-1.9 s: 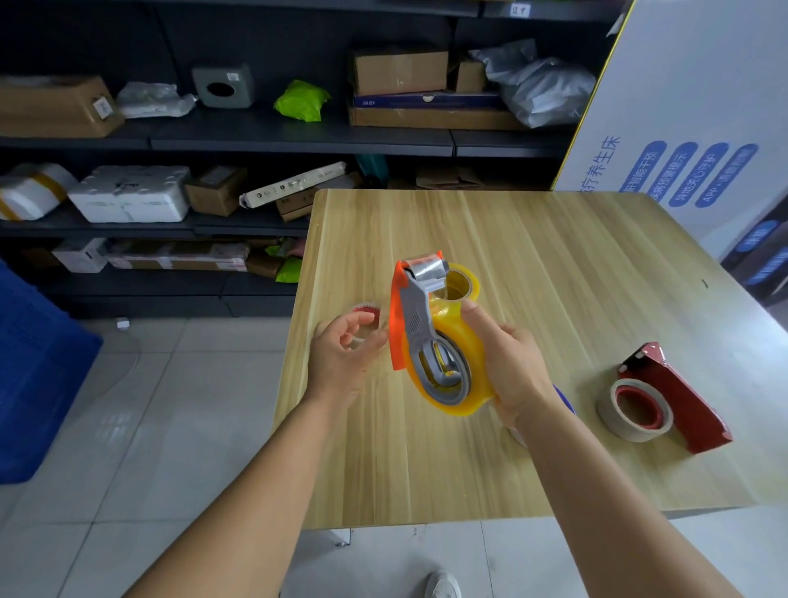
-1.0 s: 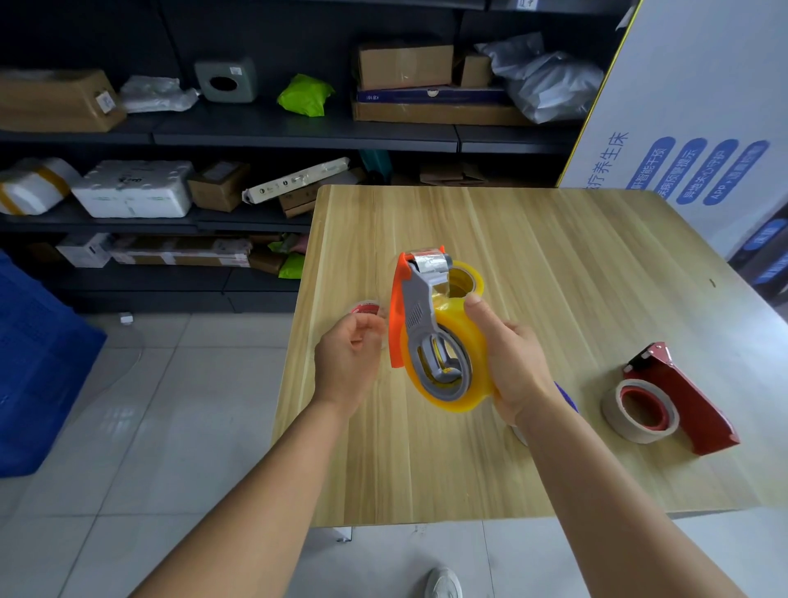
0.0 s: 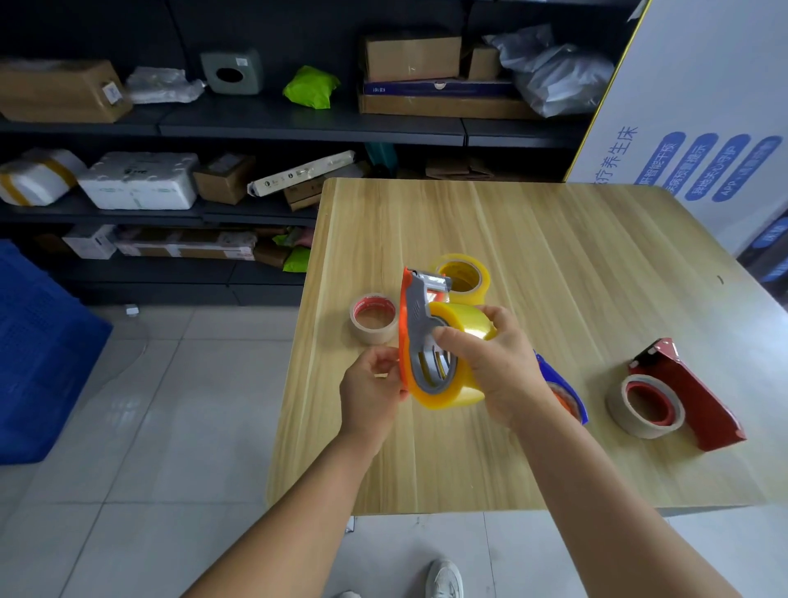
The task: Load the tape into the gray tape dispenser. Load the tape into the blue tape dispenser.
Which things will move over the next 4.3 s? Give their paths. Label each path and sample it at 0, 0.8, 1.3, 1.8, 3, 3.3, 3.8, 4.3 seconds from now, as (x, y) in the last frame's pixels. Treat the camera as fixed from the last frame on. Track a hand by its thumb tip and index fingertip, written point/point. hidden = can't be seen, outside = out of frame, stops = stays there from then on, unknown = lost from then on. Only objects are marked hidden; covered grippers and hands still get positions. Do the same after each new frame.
gray and orange tape dispenser with yellow tape: (433, 345) (419, 403) (403, 421) (396, 418) (404, 420) stops
blue and orange tape dispenser: (561, 388) (561, 388) (561, 388) (561, 388) (561, 388) (561, 388) (574, 369) (559, 346)
white tape roll with patterned core: (532, 422) (532, 422) (532, 422) (532, 422) (532, 422) (532, 422) (570, 410) (534, 382)
left hand: (406, 360)/(406, 355) (427, 443)/(428, 428) (401, 431)/(406, 429) (397, 412)/(404, 450) (403, 407)/(399, 389) (431, 386)/(401, 352) (540, 394)/(517, 376) (499, 366)/(502, 363)
right hand: (434, 330)/(462, 306) (408, 376)/(437, 371) (381, 372)/(418, 388) (399, 360)/(416, 383) (410, 364)/(417, 390) (447, 350)/(454, 360) (554, 381)/(538, 349) (545, 368)/(539, 342)

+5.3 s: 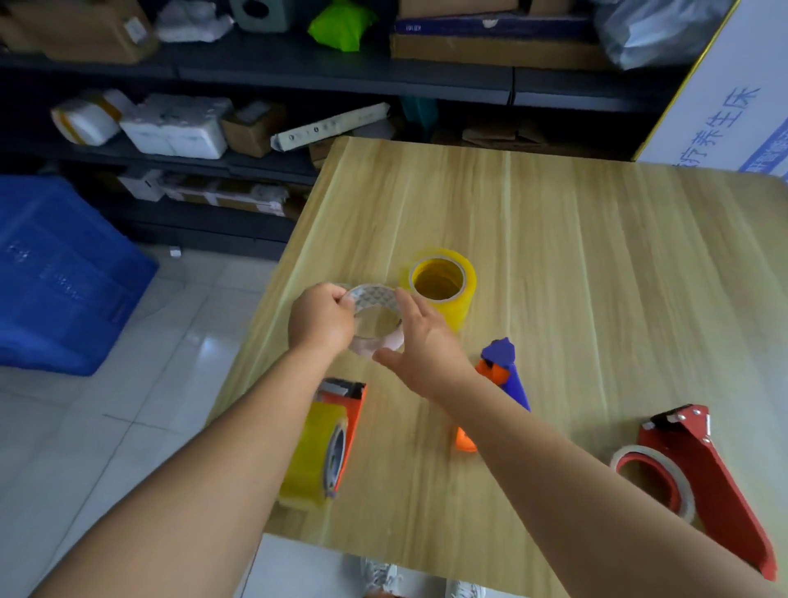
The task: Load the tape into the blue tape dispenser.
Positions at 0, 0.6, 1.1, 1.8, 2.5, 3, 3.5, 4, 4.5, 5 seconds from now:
white tape roll with patterned core: (374, 319) (338, 301) (329, 296) stops
yellow tape roll: (440, 281) (440, 281) (440, 281) (440, 281) (470, 328) (489, 351) (478, 396) (480, 418) (479, 425) (479, 411)
left hand: (345, 292)/(350, 299) (311, 289)/(306, 266) (363, 266)/(345, 233) (417, 286)/(400, 258) (443, 331)/(440, 282) (462, 347)/(445, 315) (448, 375)/(439, 367) (454, 387)/(424, 371) (457, 402)/(429, 384) (450, 397)/(447, 398)
right hand: (371, 345)/(399, 285) (340, 309)/(349, 266) (373, 293)/(395, 236) (462, 292)/(484, 264) (503, 334)/(509, 292) (521, 363)/(520, 322) (512, 392)/(525, 386) (522, 415)/(525, 394) (501, 416)/(528, 371) (441, 425)/(479, 401)

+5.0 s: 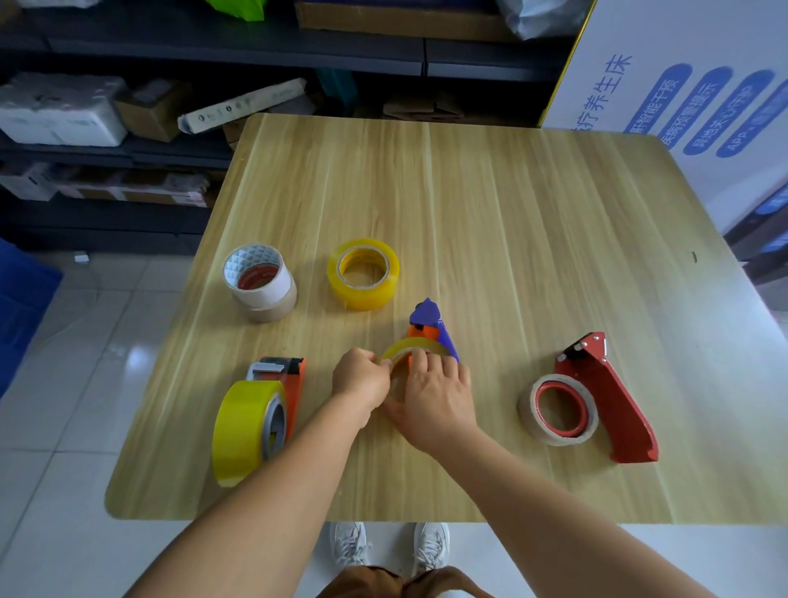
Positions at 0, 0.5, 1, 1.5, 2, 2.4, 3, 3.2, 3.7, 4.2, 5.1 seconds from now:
blue and orange tape dispenser: (431, 339) (435, 336) (435, 300) (434, 296) (436, 299) (438, 347) (417, 328) (415, 327) (418, 324) (413, 336) (420, 308)
yellow tape roll: (415, 367) (433, 362) (434, 332) (438, 333) (448, 341) (448, 344) (448, 347) (449, 346) (454, 342) (448, 362) (448, 323)
left hand: (387, 358)/(384, 360) (395, 355)/(391, 354) (438, 336)/(418, 318) (453, 327)/(434, 298) (437, 305)/(432, 314) (430, 301)/(432, 303) (390, 260)/(394, 269) (379, 258)/(384, 268) (372, 258)/(377, 271) (383, 261)/(382, 274) (380, 218)/(382, 231)
right hand: (379, 384)/(413, 357) (416, 393)/(423, 348) (437, 365)/(434, 326) (440, 352)/(435, 312) (444, 356)/(437, 319) (446, 325)/(445, 330) (445, 314)/(451, 348) (445, 309)/(447, 342) (450, 305)/(455, 341) (418, 341)/(436, 357) (433, 340)/(456, 311)

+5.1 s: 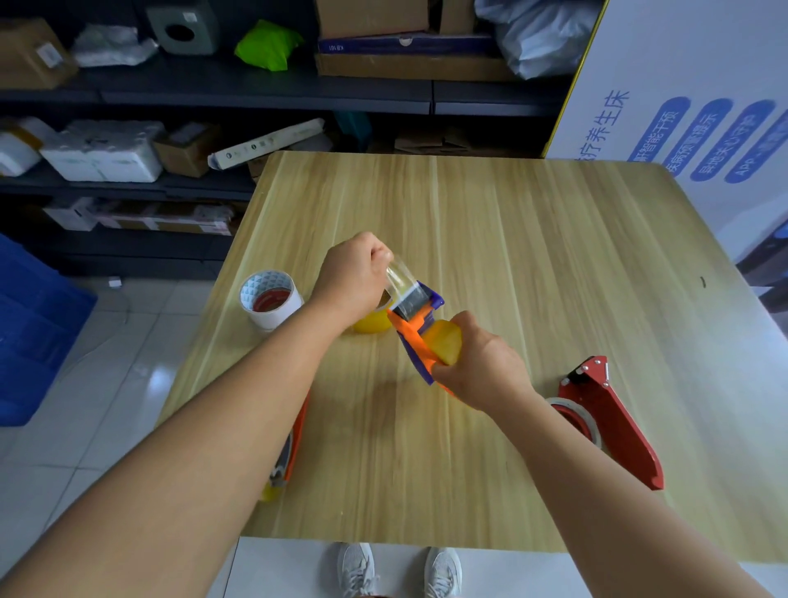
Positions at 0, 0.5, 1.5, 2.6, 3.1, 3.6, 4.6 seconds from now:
blue and orange tape dispenser: (420, 330) (423, 319) (417, 326) (430, 285) (427, 299) (435, 319) (440, 330)
yellow tape roll: (446, 345) (453, 336) (445, 347) (444, 316) (441, 341) (459, 375) (467, 362)
left hand: (381, 246)/(383, 258) (363, 227)/(369, 228) (397, 282)/(396, 292) (409, 171)/(406, 187) (405, 179)/(412, 201) (400, 197)/(414, 208) (362, 206)/(363, 211)
right hand: (432, 361)/(455, 334) (445, 361)/(465, 337) (432, 369)/(457, 350) (409, 346)/(438, 315) (402, 309)/(451, 275) (400, 307)/(453, 262) (422, 333)/(451, 299)

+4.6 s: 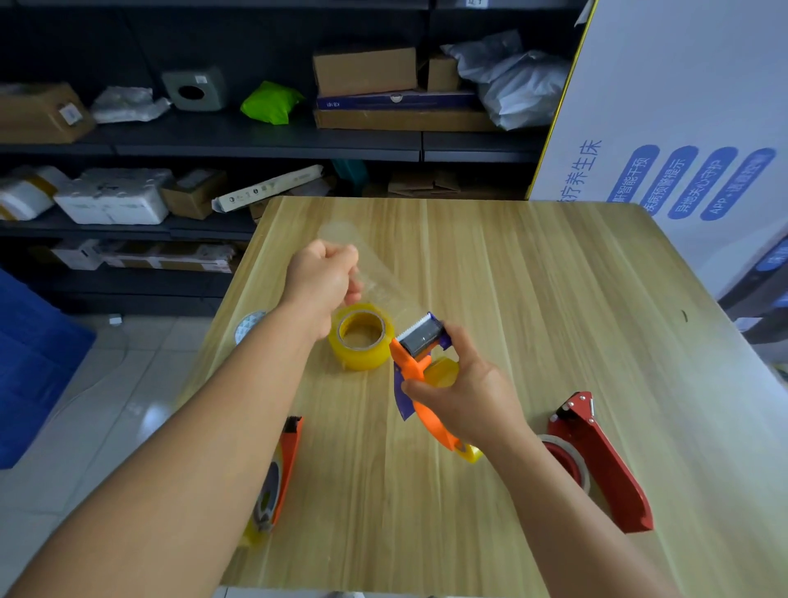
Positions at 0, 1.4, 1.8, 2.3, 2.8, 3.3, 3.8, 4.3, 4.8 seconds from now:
blue and orange tape dispenser: (422, 370) (423, 365) (420, 366) (420, 361) (432, 350) (413, 370) (377, 431) (346, 481) (340, 484)
yellow tape roll: (448, 401) (447, 394) (444, 395) (444, 395) (452, 389) (439, 411) (413, 486) (376, 512) (352, 505)
left hand: (349, 253)/(349, 257) (348, 294)/(381, 303) (365, 322)/(366, 300) (373, 339)/(380, 325) (387, 352)/(393, 328) (363, 370)/(375, 361) (369, 472)/(367, 450) (382, 554)/(319, 469) (349, 503)/(335, 483)
right hand: (404, 373)/(433, 339) (406, 365)/(440, 318) (405, 365)/(436, 318) (410, 357)/(441, 308) (420, 342)/(453, 291) (400, 359)/(428, 310) (356, 412)/(396, 378) (350, 478)/(372, 463) (341, 477)/(367, 454)

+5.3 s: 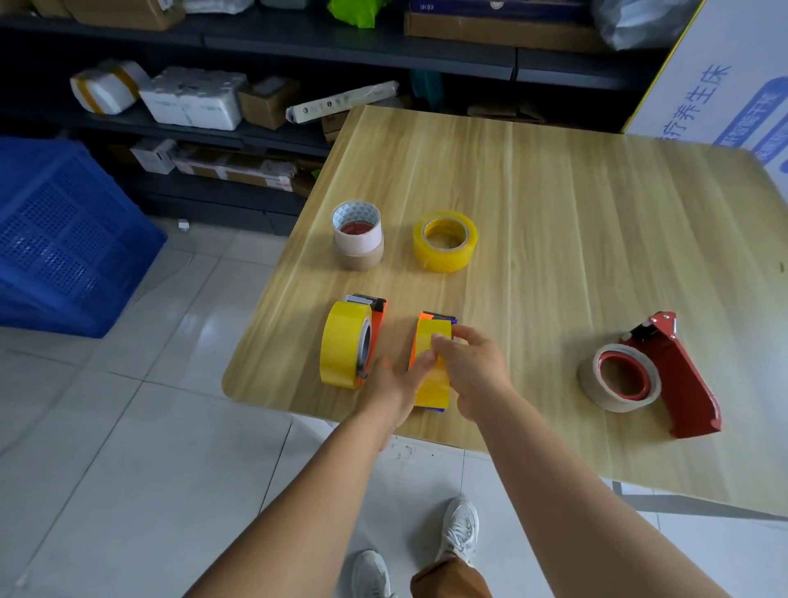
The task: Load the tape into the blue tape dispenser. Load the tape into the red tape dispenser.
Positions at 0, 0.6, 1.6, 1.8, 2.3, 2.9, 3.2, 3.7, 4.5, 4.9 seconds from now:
yellow tape roll: (432, 363) (429, 365) (432, 363) (431, 365) (428, 366) (423, 373) (415, 355) stops
red tape dispenser: (675, 374) (675, 374) (675, 374) (675, 374) (675, 374) (675, 374) (675, 374) (668, 361) (576, 341) (576, 351)
beige tape roll: (619, 377) (619, 377) (619, 377) (619, 377) (619, 377) (619, 377) (619, 377) (629, 380) (545, 302) (553, 292)
left hand: (438, 344)/(424, 352) (428, 343)/(409, 315) (445, 368)/(415, 304) (455, 374)/(414, 306) (451, 384)/(416, 308) (463, 369)/(434, 292) (496, 299)/(476, 244) (607, 351)/(584, 319) (517, 284)/(513, 284) (523, 274)/(520, 271)
right hand: (431, 334)/(446, 325) (426, 337)/(443, 327) (436, 347)/(434, 344) (443, 346)/(446, 341) (437, 359)/(439, 354) (455, 326)/(454, 316) (497, 280)/(509, 259) (601, 326)/(600, 284) (560, 291)/(546, 276) (564, 275)/(548, 266)

